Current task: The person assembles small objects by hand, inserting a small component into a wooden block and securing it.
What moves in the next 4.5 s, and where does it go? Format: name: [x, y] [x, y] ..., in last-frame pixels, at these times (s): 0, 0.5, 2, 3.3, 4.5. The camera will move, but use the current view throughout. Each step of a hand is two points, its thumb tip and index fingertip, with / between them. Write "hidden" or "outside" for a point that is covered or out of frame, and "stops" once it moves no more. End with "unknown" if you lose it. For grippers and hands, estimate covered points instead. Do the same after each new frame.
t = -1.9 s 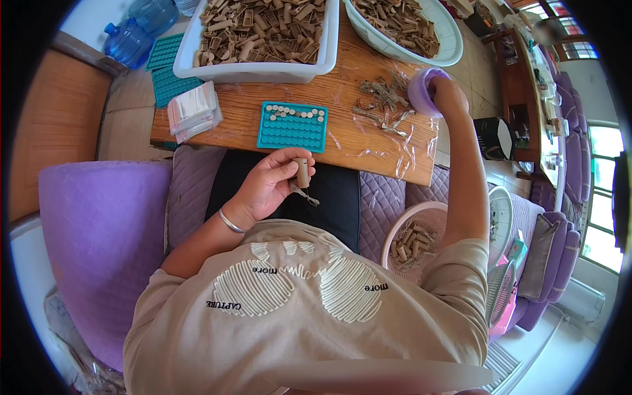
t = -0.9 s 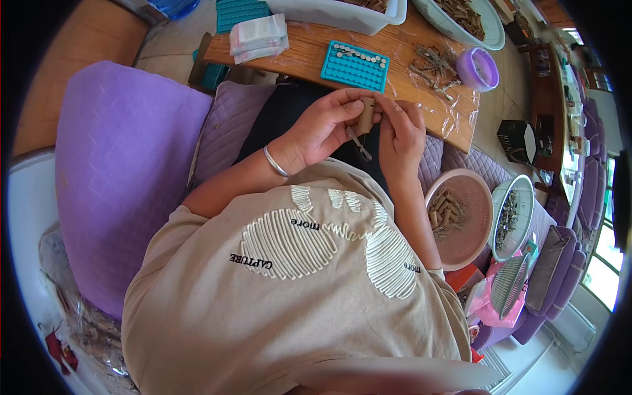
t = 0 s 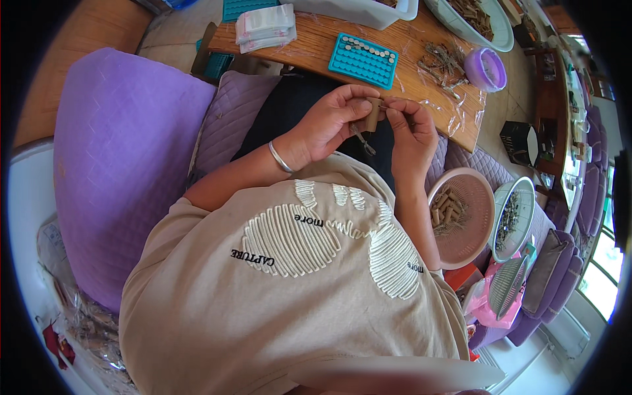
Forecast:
brown cork-shaped light with wire bundle: [371, 115] [370, 115] [371, 134] hidden hidden
left hand: [368, 103]/[376, 93] [365, 103]/[372, 96] [368, 122]/[377, 118] outside [401, 133]/[399, 137]
right hand: [390, 111]/[394, 105] [387, 111]/[390, 106] [387, 130]/[390, 127] [467, 154]/[470, 148] [412, 146]/[411, 137]

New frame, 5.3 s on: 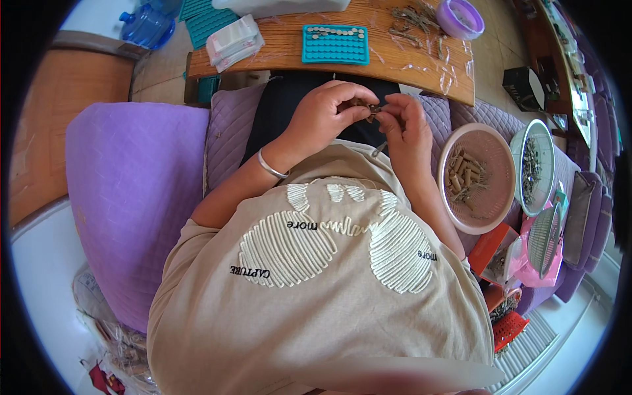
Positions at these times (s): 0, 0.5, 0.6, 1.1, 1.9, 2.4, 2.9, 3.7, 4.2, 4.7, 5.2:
brown cork-shaped casing shell: [367, 109] [365, 107] [364, 107] [360, 112] [359, 118] [352, 110] [348, 110] [341, 104] [336, 100] [331, 97] [325, 94]
bundled LED wire with circuit board: [380, 141] [382, 139] [378, 145] [371, 148] [368, 154] [363, 146] [359, 138] [351, 109] [355, 121] [349, 123] [337, 121]
left hand: [365, 114]/[370, 100] [370, 120]/[371, 98] [370, 122]/[370, 99] [365, 127]/[369, 107] [360, 129]/[363, 110] [352, 117]/[358, 100] [342, 106]/[349, 93] unknown
right hand: [379, 115]/[383, 104] [382, 116]/[387, 113] [380, 118]/[383, 116] [371, 126]/[373, 118] [366, 131]/[367, 125] [366, 130]/[362, 113] [363, 128]/[369, 112] [357, 116]/[359, 99] [354, 111]/[363, 97] [351, 111]/[358, 100] [354, 113]/[356, 98]

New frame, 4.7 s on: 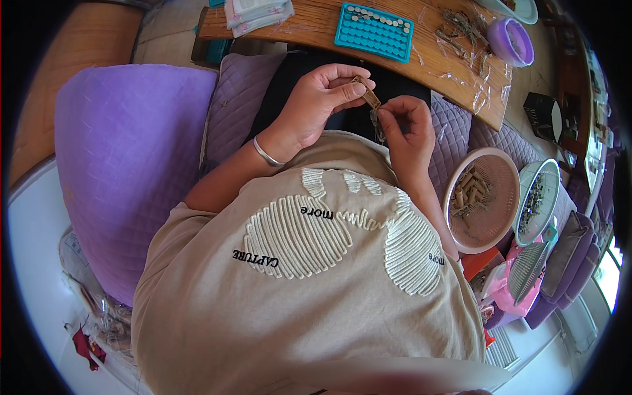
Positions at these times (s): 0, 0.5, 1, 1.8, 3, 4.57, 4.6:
brown cork-shaped casing shell: [363, 92] [358, 87] [353, 81] [359, 61] [349, 60] [351, 108] [352, 109]
bundled LED wire with circuit board: [376, 124] [364, 119] [351, 113] [350, 84] [341, 83] [333, 126] [333, 126]
silver button batteries: hidden hidden hidden [374, 34] [351, 44] [356, 97] [357, 100]
right hand: [381, 113]/[392, 103] [383, 114]/[391, 101] [363, 103]/[364, 86] [380, 37]/[382, 32] [359, 46]/[360, 40] [362, 102]/[367, 95] [363, 105]/[368, 98]

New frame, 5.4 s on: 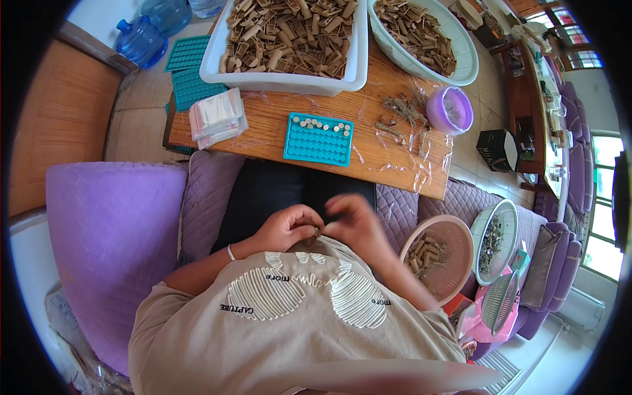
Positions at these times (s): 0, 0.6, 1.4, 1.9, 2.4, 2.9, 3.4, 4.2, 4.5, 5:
brown cork-shaped casing shell: [313, 236] [295, 160] [311, 178] [318, 186] [317, 193] [320, 189] [332, 202] [325, 188] [326, 189] [328, 211]
bundled LED wire with circuit board: [289, 203] [291, 178] [307, 201] [309, 210] [311, 222] [316, 224] [335, 226] [323, 207] [323, 208] [318, 234]
brown half-cylinder cover: hidden hidden [464, 72] [329, 173] [330, 184] [323, 186] [334, 201] [326, 187] [327, 188] [328, 210]
silver button batteries: [299, 177] [294, 151] [308, 169] [315, 178] hidden hidden hidden hidden hidden hidden
left hand: [314, 232]/[318, 226] [289, 148]/[295, 143] [302, 165]/[310, 155] [310, 174]/[317, 161] [315, 194]/[315, 165] [323, 203]/[323, 172] [333, 212]/[332, 193] [315, 179]/[327, 170] [317, 180]/[329, 169] [322, 203]/[333, 188]
right hand: [332, 223]/[342, 202] [429, 59]/[421, 50] [462, 60]/[466, 56] [336, 185]/[344, 172] [335, 203]/[342, 186] [329, 205]/[334, 186] [336, 211]/[341, 197] [451, 108]/[449, 103] [462, 108]/[460, 100] [452, 102]/[449, 98]

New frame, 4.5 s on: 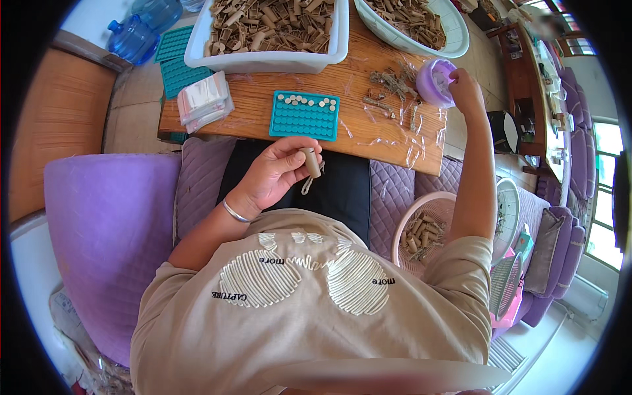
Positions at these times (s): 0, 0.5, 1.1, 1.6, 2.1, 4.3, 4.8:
brown cork-shaped casing shell: [311, 163] [315, 185] [312, 183] [298, 181] [306, 188] hidden hidden
bundled LED wire with circuit board: [309, 183] [305, 210] [307, 208] [294, 209] [297, 216] hidden hidden
brown half-cylinder cover: [312, 162] [315, 184] [311, 182] [298, 180] [307, 187] hidden hidden
left hand: [302, 154]/[313, 143] [307, 177]/[319, 163] [300, 177]/[313, 160] [285, 174]/[299, 157] [295, 178]/[307, 162] unknown
right hand: [454, 83]/[452, 75] [444, 78]/[441, 74] [399, 115]/[401, 112] [325, 173]/[320, 164] [316, 177]/[317, 172] [423, 150]/[428, 147] [414, 111]/[417, 113]

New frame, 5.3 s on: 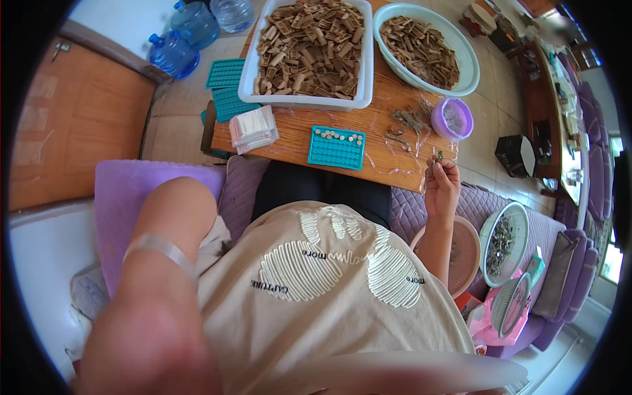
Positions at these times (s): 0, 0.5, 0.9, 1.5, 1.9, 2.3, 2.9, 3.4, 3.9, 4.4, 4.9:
bundled LED wire with circuit board: [434, 166] [407, 174] [392, 175] [369, 192] [364, 194] [361, 194] [356, 192] [353, 191] [344, 197] [340, 190] [337, 184]
brown cork-shaped casing shell: hidden hidden hidden [359, 172] [355, 174] [354, 176] [355, 170] [348, 166] [344, 170] [331, 167] [327, 162]
right hand: [439, 164]/[442, 161] [417, 166]/[416, 163] [403, 162]/[400, 157] [373, 182]/[375, 178] [361, 187]/[364, 181] [360, 191]/[363, 178] [365, 189]/[373, 178] [360, 184]/[359, 178] [347, 189]/[348, 183] [335, 179]/[339, 172] [343, 140]/[344, 135]

